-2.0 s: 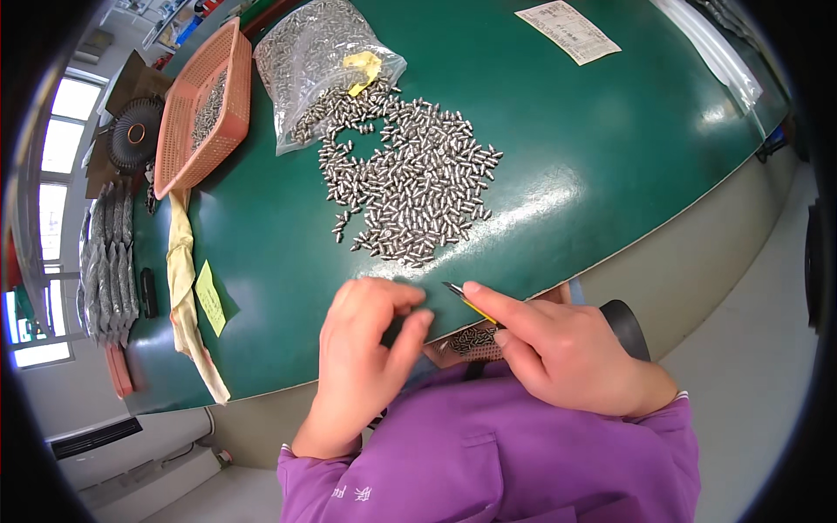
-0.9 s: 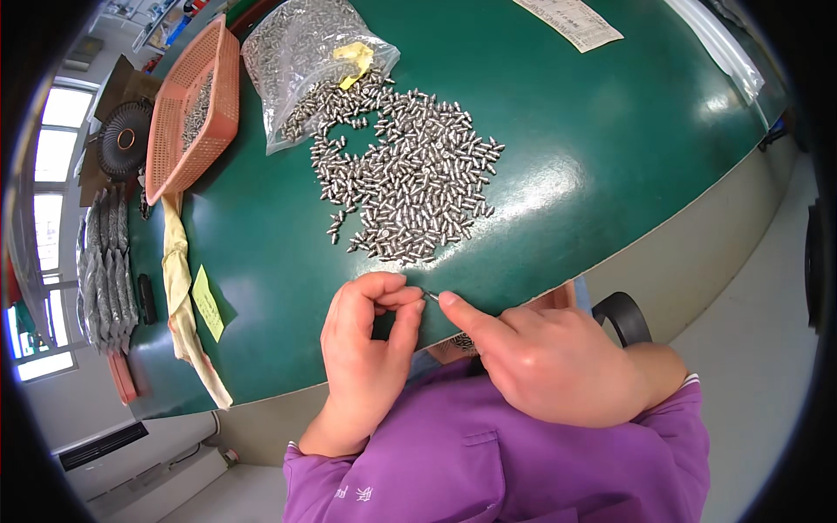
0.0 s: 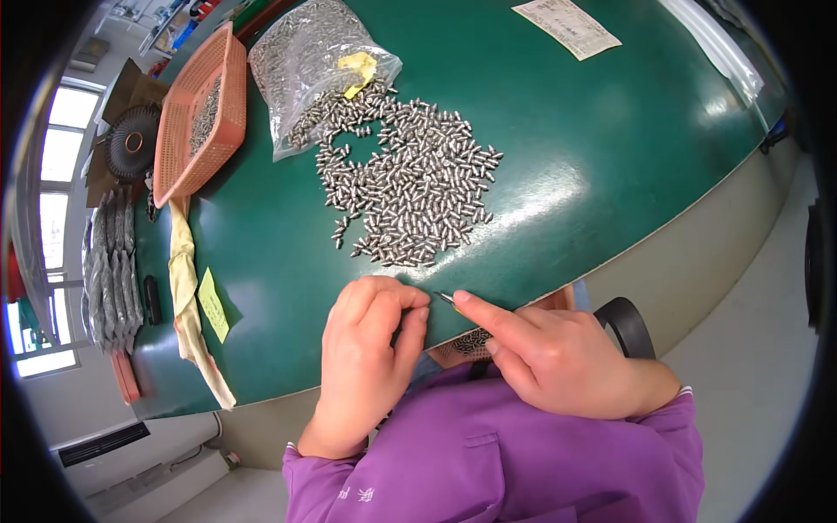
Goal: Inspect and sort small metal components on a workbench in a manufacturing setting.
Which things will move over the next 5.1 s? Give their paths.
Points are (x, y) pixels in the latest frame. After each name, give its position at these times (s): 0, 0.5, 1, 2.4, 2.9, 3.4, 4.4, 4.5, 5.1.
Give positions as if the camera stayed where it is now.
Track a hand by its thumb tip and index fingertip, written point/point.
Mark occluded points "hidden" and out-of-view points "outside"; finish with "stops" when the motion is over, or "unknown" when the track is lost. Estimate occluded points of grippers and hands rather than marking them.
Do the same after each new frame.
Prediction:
yellow utility knife: (452, 303) (446, 307) (440, 308) (439, 302) (449, 298) (434, 303) (446, 300) (444, 299) (436, 299)
small silver metal component: (412, 284) (430, 303) (432, 305) (430, 299) hidden hidden hidden hidden hidden
small silver metal component: hidden hidden hidden hidden (383, 266) (418, 299) hidden hidden hidden
small silver metal component: hidden hidden hidden hidden hidden hidden (408, 273) (419, 291) (423, 297)
left hand: (418, 312)/(414, 305) (422, 312)/(415, 307) (423, 312)/(414, 309) (422, 308)/(412, 308) (378, 279)/(373, 270) (409, 308)/(402, 305) (396, 284)/(391, 280) (407, 298)/(401, 296) (415, 306)/(405, 309)

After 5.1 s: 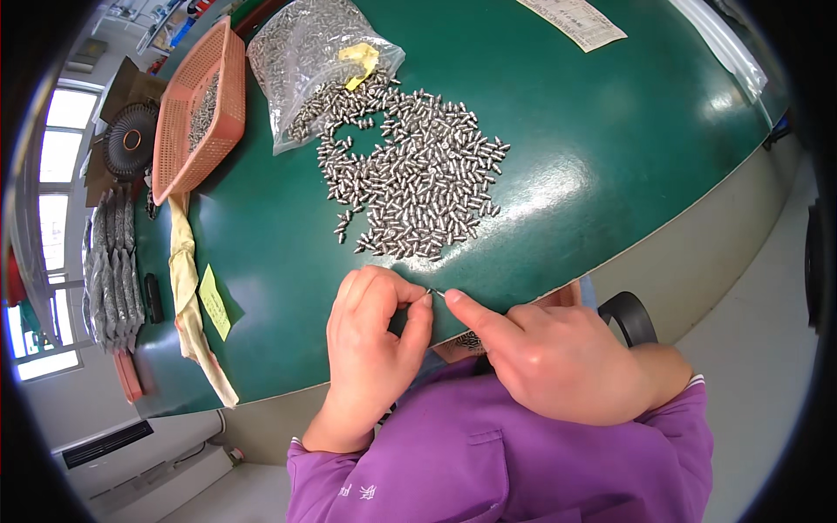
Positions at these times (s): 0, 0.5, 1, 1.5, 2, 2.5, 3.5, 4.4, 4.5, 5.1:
yellow utility knife: (442, 294) (443, 294) (452, 297) (447, 296) (441, 295) (455, 297) (437, 293) (444, 297) (443, 296) (459, 300)
small silver metal component: hidden hidden (394, 267) (427, 292) (429, 294) hidden hidden hidden hidden hidden
small silver metal component: hidden hidden hidden hidden hidden hidden (429, 292) (428, 292) (427, 292) (458, 341)
left hand: (421, 301)/(410, 304) (413, 297)/(408, 300) (397, 277)/(387, 268) (417, 303)/(409, 300) (419, 302)/(411, 302) (401, 283)/(394, 276) (417, 299)/(410, 301) (417, 303)/(410, 300) (417, 303)/(410, 300) (438, 337)/(436, 334)

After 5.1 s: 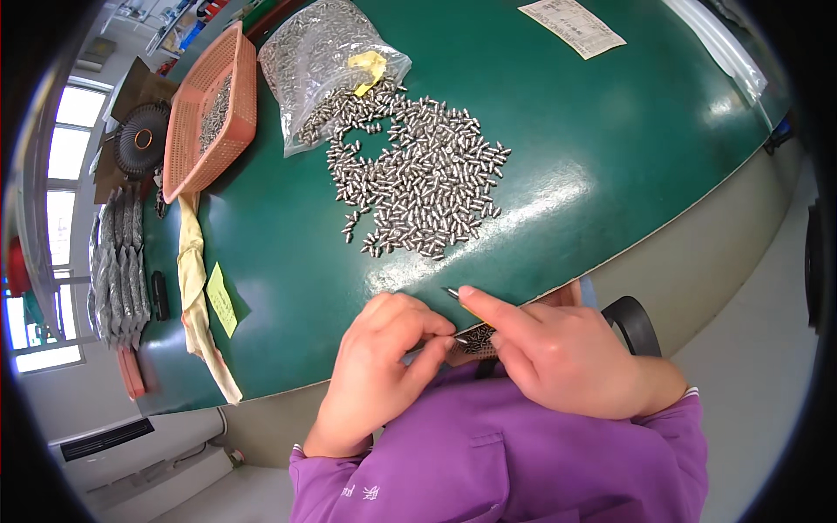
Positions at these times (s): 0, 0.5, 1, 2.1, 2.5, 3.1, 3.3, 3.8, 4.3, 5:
yellow utility knife: (462, 299) (475, 307) (452, 299) (451, 307) (477, 316) (474, 313) (474, 311) (446, 302) (438, 302) (473, 314)
small silver metal component: hidden (397, 270) (426, 303) (446, 339) hidden hidden hidden hidden hidden hidden
small silver metal component: hidden hidden hidden hidden (377, 260) (400, 277) (408, 283) (428, 298) (429, 298) hidden
left hand: (441, 337)/(438, 333) (391, 279)/(384, 273) (417, 311)/(413, 300) (425, 324)/(421, 313) (369, 272)/(366, 261) (393, 292)/(397, 284) (405, 301)/(415, 294) (421, 305)/(412, 297) (422, 308)/(413, 303) (383, 269)/(373, 262)
right hand: (502, 342)/(469, 290) (510, 334)/(473, 286) (504, 341)/(465, 294) (497, 350)/(463, 302) (510, 342)/(469, 296) (509, 339)/(468, 291) (508, 338)/(468, 290) (492, 343)/(459, 297) (496, 358)/(452, 301) (501, 346)/(468, 295)

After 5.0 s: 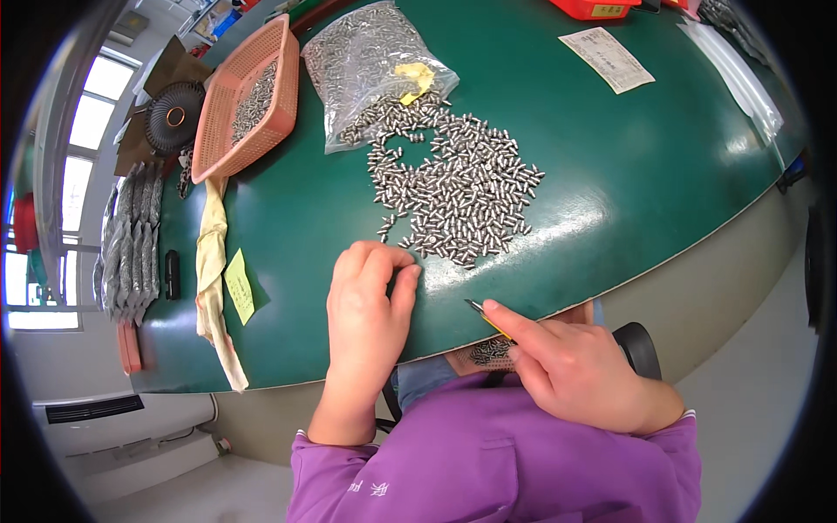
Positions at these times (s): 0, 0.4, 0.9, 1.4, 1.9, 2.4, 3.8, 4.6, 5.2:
yellow utility knife: (493, 323) (487, 318) (470, 312) (495, 324) (495, 317) (463, 304) (494, 318) (465, 305) (464, 306)
small silver metal component: hidden hidden hidden hidden (431, 265) (449, 299) hidden hidden hidden
small silver metal component: hidden hidden hidden hidden hidden (429, 276) hidden (450, 302) (453, 303)
left hand: (410, 273)/(402, 265) (448, 315)/(442, 292) (447, 316)/(438, 286) (451, 341)/(450, 317) (419, 275)/(414, 270) (438, 308)/(433, 305) (424, 302)/(436, 298) (440, 311)/(433, 303) (440, 309)/(437, 305)

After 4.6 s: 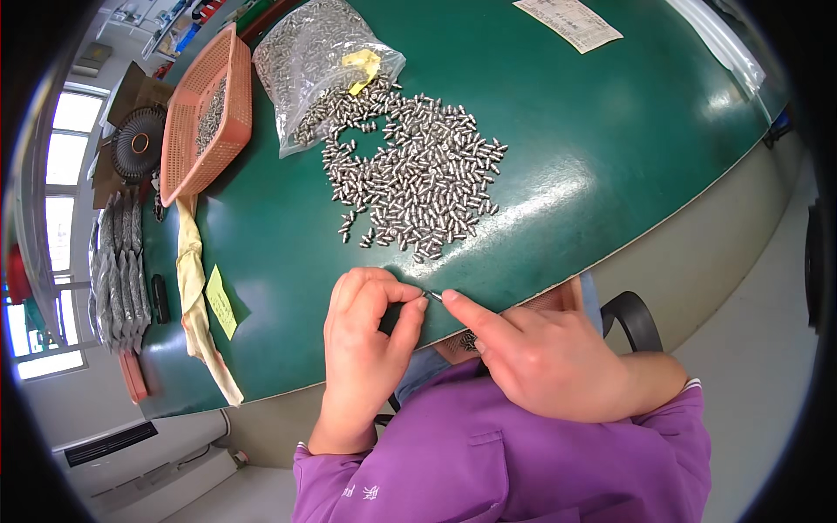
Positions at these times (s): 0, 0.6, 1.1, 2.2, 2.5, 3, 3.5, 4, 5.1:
yellow utility knife: (439, 297) (439, 297) (478, 305) (444, 294) (446, 294) (481, 301) (534, 270) (536, 269) (509, 292)
left hand: (417, 304)/(407, 297) (416, 303)/(411, 299) (406, 270)/(393, 266) (424, 298)/(414, 301) (422, 299)/(412, 301) (429, 295)/(420, 296) (496, 334)/(488, 331) (505, 325)/(500, 319) (476, 333)/(464, 325)
right hand: (487, 348)/(452, 295) (493, 353)/(450, 298) (514, 333)/(473, 285) (483, 345)/(457, 291) (482, 345)/(459, 287) (503, 332)/(469, 283) (511, 307)/(505, 289) (516, 309)/(513, 283) (488, 327)/(470, 309)

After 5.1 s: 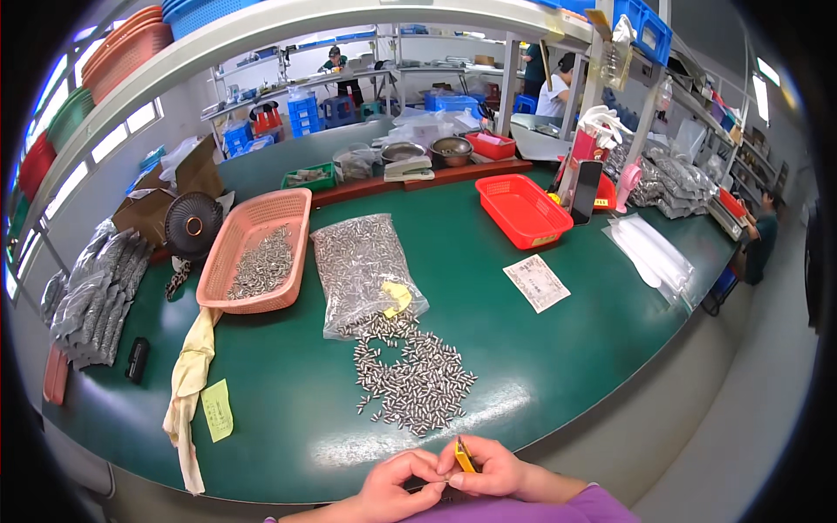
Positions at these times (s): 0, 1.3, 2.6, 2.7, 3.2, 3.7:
yellow utility knife: (466, 462) (471, 472) (420, 468) (428, 473) (449, 476) (541, 371)
left hand: (438, 488)/(431, 481) (397, 467)/(395, 461) (399, 470)/(397, 467) (400, 470)/(397, 468) (403, 469)/(400, 465) (185, 269)/(183, 269)
right hand: (449, 483)/(437, 471) (473, 481)/(464, 443) (460, 496)/(430, 466) (460, 498)/(432, 468) (466, 488)/(438, 459) (540, 388)/(546, 351)

